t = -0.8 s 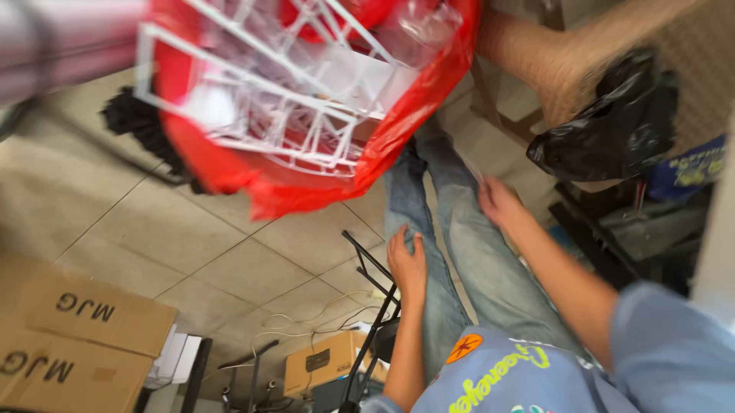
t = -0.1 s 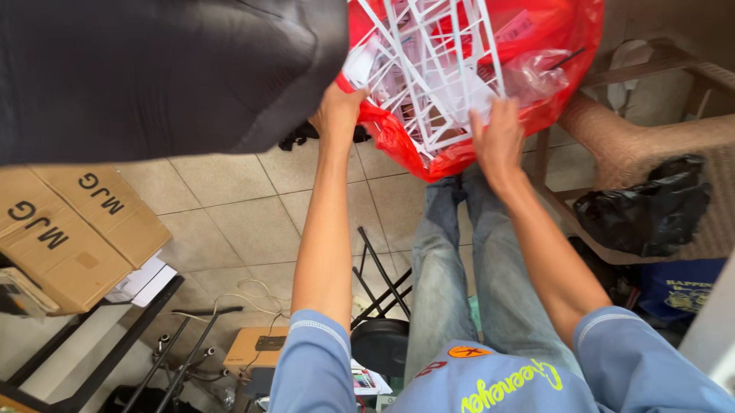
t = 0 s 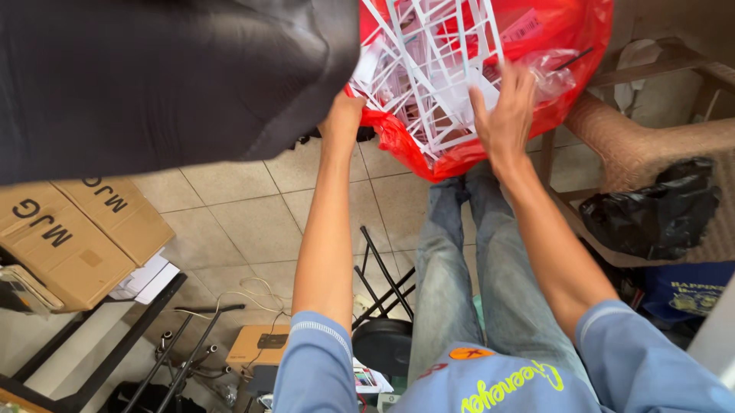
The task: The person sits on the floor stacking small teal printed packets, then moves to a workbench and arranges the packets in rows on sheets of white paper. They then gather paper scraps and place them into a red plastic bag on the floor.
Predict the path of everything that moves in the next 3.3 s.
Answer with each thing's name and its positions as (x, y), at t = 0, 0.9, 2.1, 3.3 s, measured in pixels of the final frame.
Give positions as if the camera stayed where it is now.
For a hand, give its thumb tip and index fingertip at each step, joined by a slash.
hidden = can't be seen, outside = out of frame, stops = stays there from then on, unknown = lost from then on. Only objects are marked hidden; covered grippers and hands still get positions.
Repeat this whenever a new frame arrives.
red plastic bag: (477, 75) (463, 93) (488, 69) (441, 310)
bunch of white paper scraps: (432, 69) hidden (436, 42) (436, 42)
left hand: (360, 92)/(342, 74) (356, 91)/(364, 87) (480, 105)/(468, 70) (426, 368)/(410, 343)

